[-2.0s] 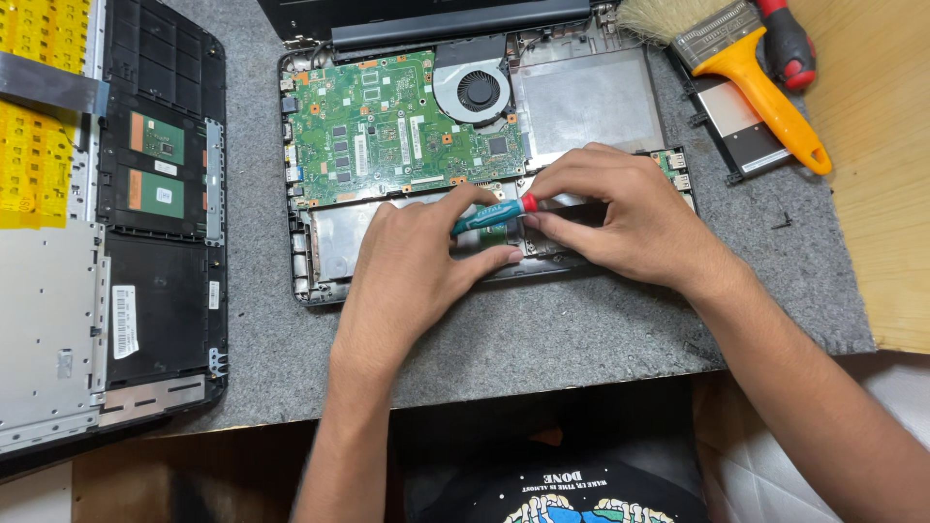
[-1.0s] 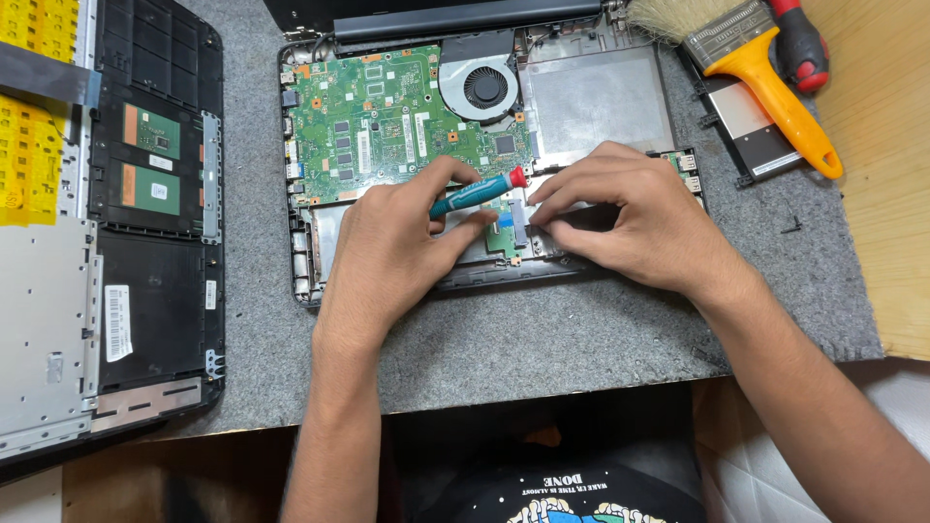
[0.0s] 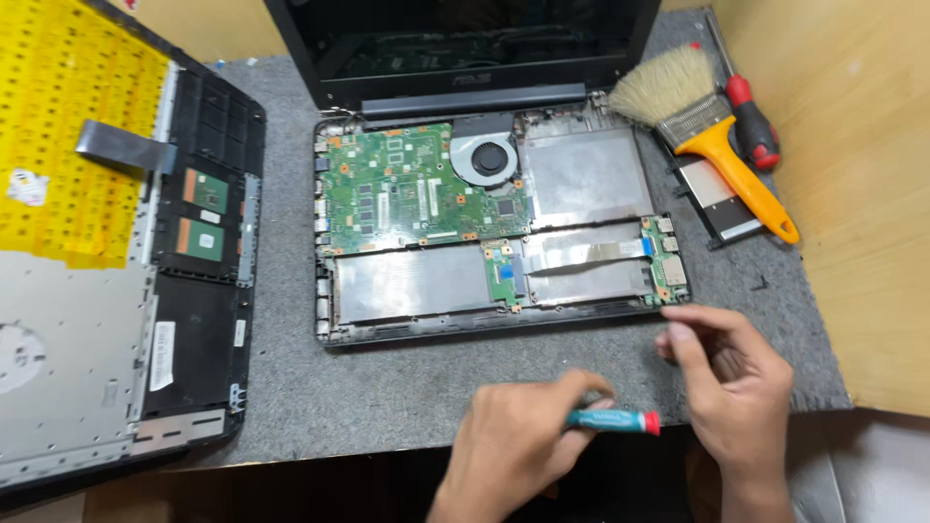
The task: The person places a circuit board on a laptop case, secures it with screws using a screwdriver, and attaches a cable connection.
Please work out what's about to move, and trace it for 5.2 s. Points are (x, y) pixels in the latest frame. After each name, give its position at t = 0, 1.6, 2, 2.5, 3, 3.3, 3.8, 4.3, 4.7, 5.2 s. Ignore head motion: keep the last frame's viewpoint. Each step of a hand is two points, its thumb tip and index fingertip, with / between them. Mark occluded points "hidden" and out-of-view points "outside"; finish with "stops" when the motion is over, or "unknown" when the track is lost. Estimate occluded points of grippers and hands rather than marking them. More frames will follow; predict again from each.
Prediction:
teal screwdriver with red cap: (584, 418) (734, 367) (690, 389) (668, 391) (880, 335) (811, 352) (777, 359) (809, 353) (808, 371) (784, 371)
left hand: (585, 424)/(608, 382) (569, 417)/(573, 402) (581, 394)/(580, 375) (592, 375)/(594, 371) (603, 363)/(607, 365) (595, 364)/(598, 365) (387, 324)/(363, 301) (390, 326)/(355, 292) (375, 325)/(350, 298) (378, 322)/(330, 287)
right hand: (674, 320)/(664, 305) (788, 330)/(766, 347) (761, 352)/(741, 376) (691, 400)/(698, 383) (847, 331)/(824, 342) (775, 330)/(771, 343) (741, 329)/(739, 345) (764, 324)/(763, 333) (758, 347)/(757, 333) (740, 352)/(750, 313)

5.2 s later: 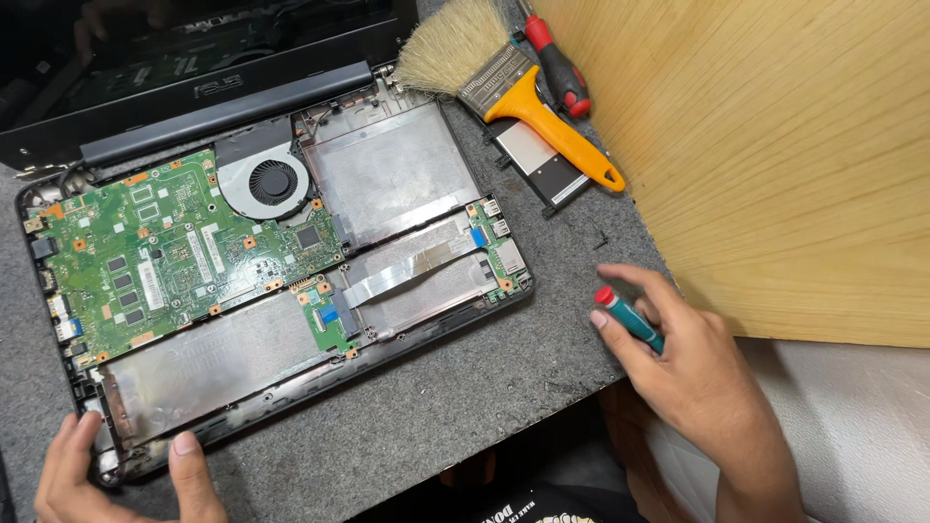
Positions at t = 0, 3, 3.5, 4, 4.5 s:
teal screwdriver with red cap: (642, 330) (668, 374) (607, 424) (729, 386) (796, 373)
tiny dark screw: hidden (549, 358) (485, 449) (602, 353) (668, 323)
left hand: (179, 434)/(87, 419) (330, 517)/(314, 483) (467, 452)/(469, 447) (516, 361)/(518, 352) (599, 317)/(581, 309)
right hand: (599, 323)/(602, 275) (723, 390)/(693, 372) (661, 425)/(629, 413) (794, 405)/(763, 382) (866, 398)/(825, 373)

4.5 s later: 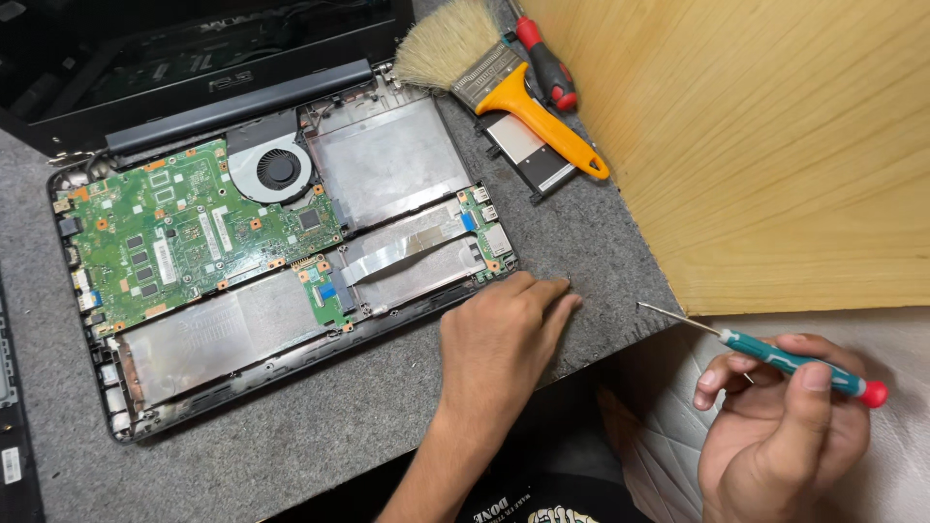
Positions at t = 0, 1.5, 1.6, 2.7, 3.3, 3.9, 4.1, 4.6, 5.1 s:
teal screwdriver with red cap: (756, 347) (609, 455) (604, 457) (574, 446) (517, 428) (332, 119) (350, 144) (340, 173) (340, 178)
tiny dark screw: (639, 304) hidden hidden hidden hidden (284, 198) (316, 223) (305, 221) (307, 229)
left hand: (576, 299)/(561, 293) (460, 438)/(458, 429) (456, 439)/(455, 427) (446, 454)/(448, 451) (416, 443)/(401, 404) (310, 239)/(317, 217) (302, 231)/(312, 208) stops
right hand: (815, 366)/(784, 348) (667, 468)/(634, 447) (658, 472)/(626, 448) (555, 440)/(570, 465) (510, 422)/(532, 411) (314, 71)/(337, 92) (329, 107)/(346, 120) (321, 159)/(339, 173) (323, 165)/(341, 178)

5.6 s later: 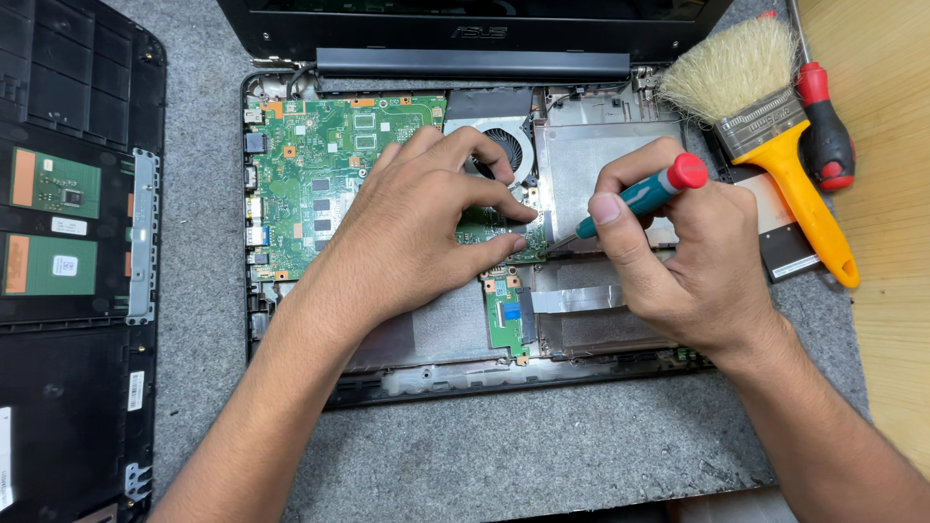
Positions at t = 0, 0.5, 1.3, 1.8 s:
teal screwdriver with red cap: (613, 214) (615, 238) (598, 216) (590, 234)
left hand: (519, 245)/(532, 223) (552, 195)/(630, 178) (640, 239)/(618, 207) (617, 242)/(637, 220)
right hand: (602, 195)/(609, 212) (556, 255)/(643, 236) (576, 222)/(635, 238) (537, 247)/(594, 241)

